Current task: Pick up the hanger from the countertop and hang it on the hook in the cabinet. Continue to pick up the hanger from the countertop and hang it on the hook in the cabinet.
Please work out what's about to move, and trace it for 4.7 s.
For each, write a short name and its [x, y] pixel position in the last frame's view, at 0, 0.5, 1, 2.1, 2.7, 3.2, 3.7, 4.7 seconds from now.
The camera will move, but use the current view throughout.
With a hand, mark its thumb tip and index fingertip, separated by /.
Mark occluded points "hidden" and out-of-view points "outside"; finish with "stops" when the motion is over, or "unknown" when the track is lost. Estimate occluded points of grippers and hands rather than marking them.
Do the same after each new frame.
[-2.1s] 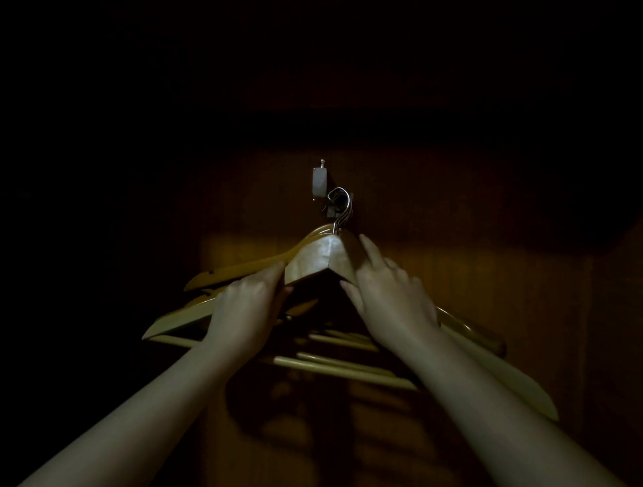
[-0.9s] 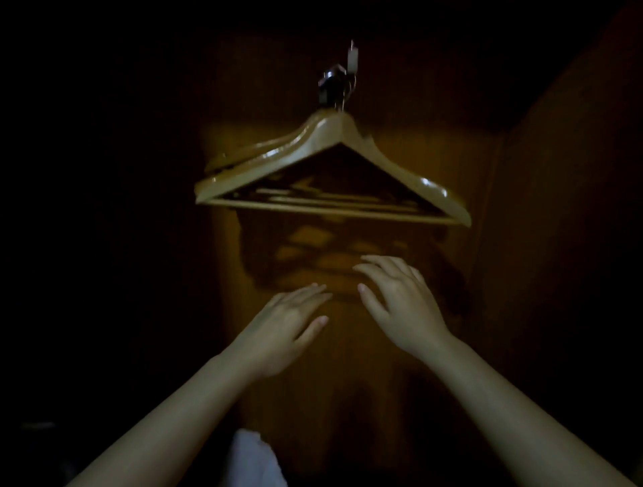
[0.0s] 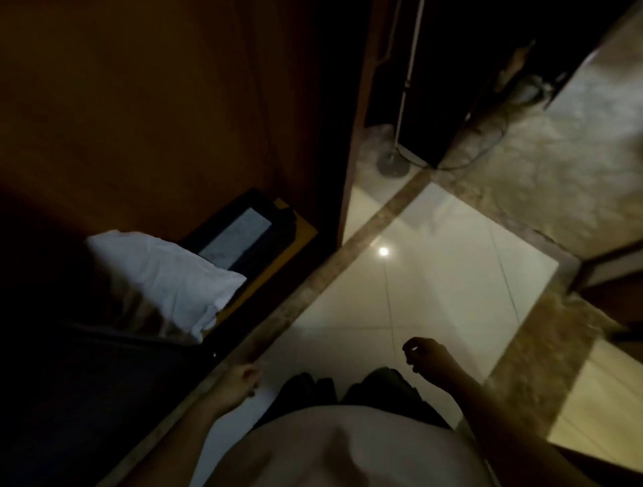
left hand: [255, 374]/[257, 385] [362, 367]/[358, 376] [415, 326]/[414, 333] [545, 164]/[541, 171] [537, 137]/[534, 144] [595, 70]/[594, 75] [611, 87]/[610, 92] outside
right hand: [406, 350]/[403, 351] [530, 456]/[519, 454] [555, 351]/[544, 355] outside/[632, 255] outside outside outside outside

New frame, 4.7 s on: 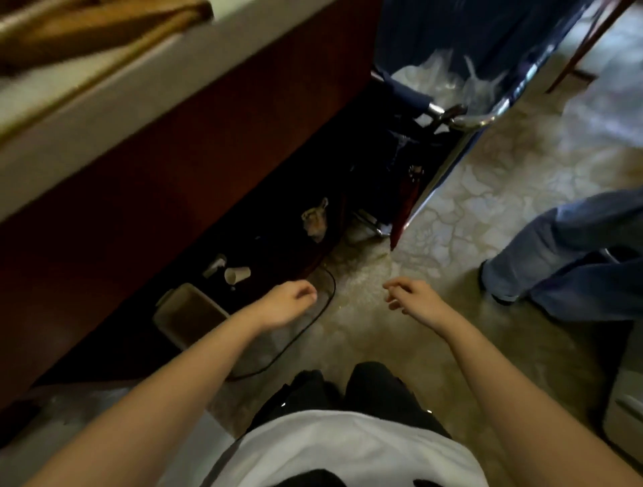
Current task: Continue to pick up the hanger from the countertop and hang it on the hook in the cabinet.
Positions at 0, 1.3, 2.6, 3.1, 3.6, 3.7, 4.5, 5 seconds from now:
left hand: [317, 294]/[320, 299] outside outside outside unknown
right hand: [392, 287]/[384, 286] outside outside outside unknown

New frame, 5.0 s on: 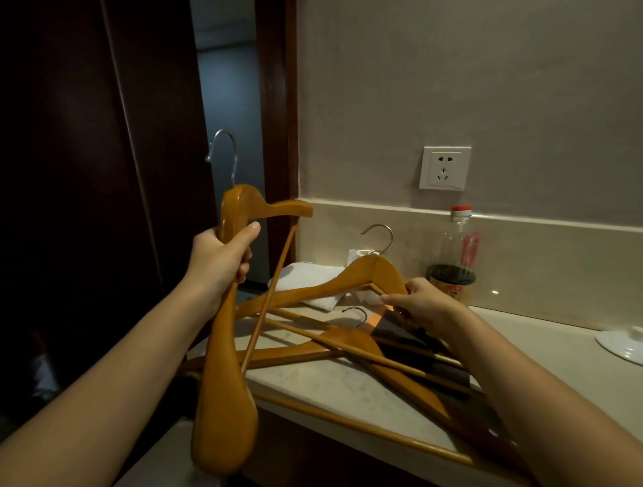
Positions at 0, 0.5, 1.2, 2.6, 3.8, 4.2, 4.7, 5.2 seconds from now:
wide-shouldered wooden hanger: [242, 207] [136, 195] outside outside outside outside outside outside
wide-shouldered wooden hanger: [374, 272] [333, 239] outside outside outside outside outside outside
left hand: [256, 221]/[254, 235] [160, 216]/[159, 237] outside unknown
right hand: [378, 296]/[385, 304] [333, 268]/[342, 286] outside outside outside outside outside outside

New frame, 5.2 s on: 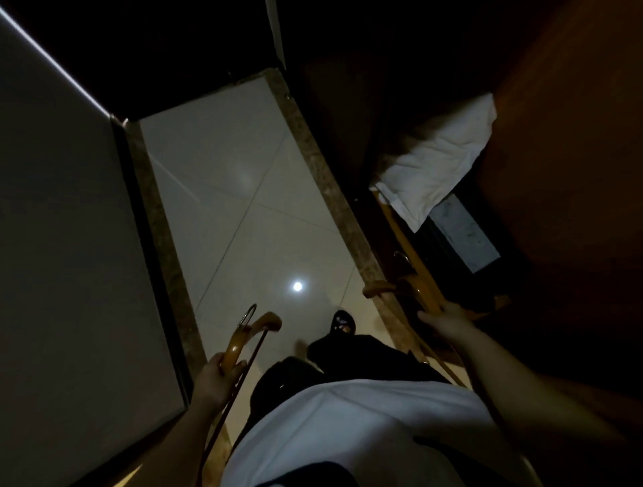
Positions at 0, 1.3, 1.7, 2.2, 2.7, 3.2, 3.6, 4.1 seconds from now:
wide-shouldered wooden hanger: [239, 341] [376, 52] outside hidden hidden hidden hidden hidden
wide-shouldered wooden hanger: [417, 286] [519, 142] outside hidden hidden hidden hidden hidden
left hand: [246, 364]/[240, 368] [359, 69]/[354, 82] outside outside unknown
right hand: [416, 310]/[425, 303] [503, 168]/[523, 168] outside unknown

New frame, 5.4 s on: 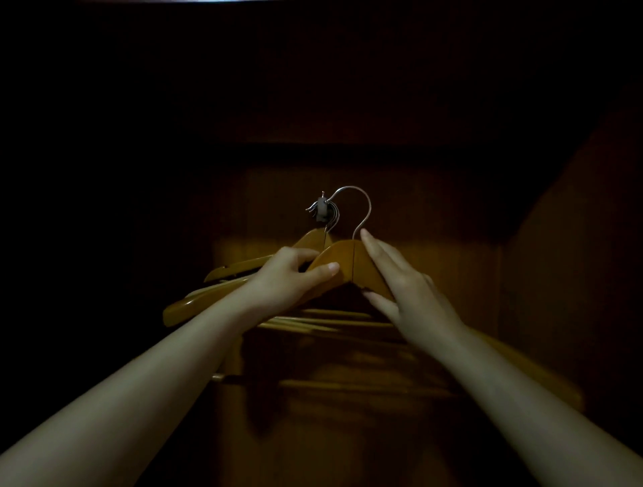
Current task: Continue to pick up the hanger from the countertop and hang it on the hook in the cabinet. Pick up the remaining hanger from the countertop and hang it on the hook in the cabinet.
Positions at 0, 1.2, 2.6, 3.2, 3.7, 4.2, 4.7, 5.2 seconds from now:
wide-shouldered wooden hanger: [352, 261] [313, 249] [322, 279] hidden hidden hidden hidden hidden
left hand: [338, 263]/[340, 265] [290, 275]/[290, 239] outside unknown
right hand: [359, 292]/[362, 221] [321, 268]/[327, 226] outside unknown

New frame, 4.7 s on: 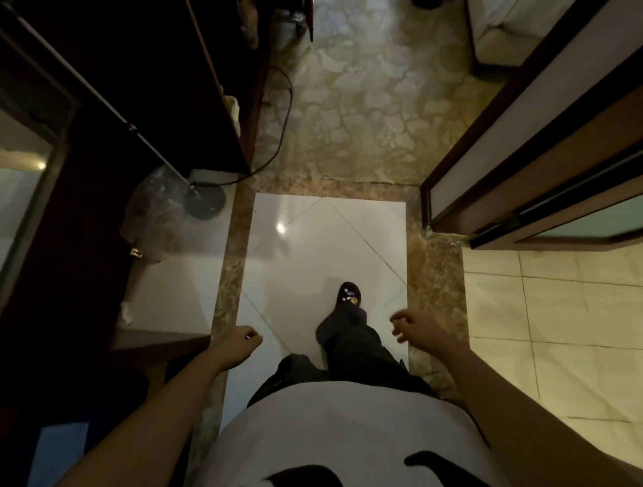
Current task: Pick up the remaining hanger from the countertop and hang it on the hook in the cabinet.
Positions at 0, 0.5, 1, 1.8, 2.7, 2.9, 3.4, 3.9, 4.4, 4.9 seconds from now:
left hand: [261, 335]/[259, 343] [319, 178]/[321, 186] [274, 156]/[276, 164] [311, 35]/[316, 40] outside outside outside outside outside outside
right hand: [397, 321]/[392, 323] [446, 238]/[441, 245] [392, 96]/[386, 104] [406, 9]/[402, 22] outside outside outside outside outside outside

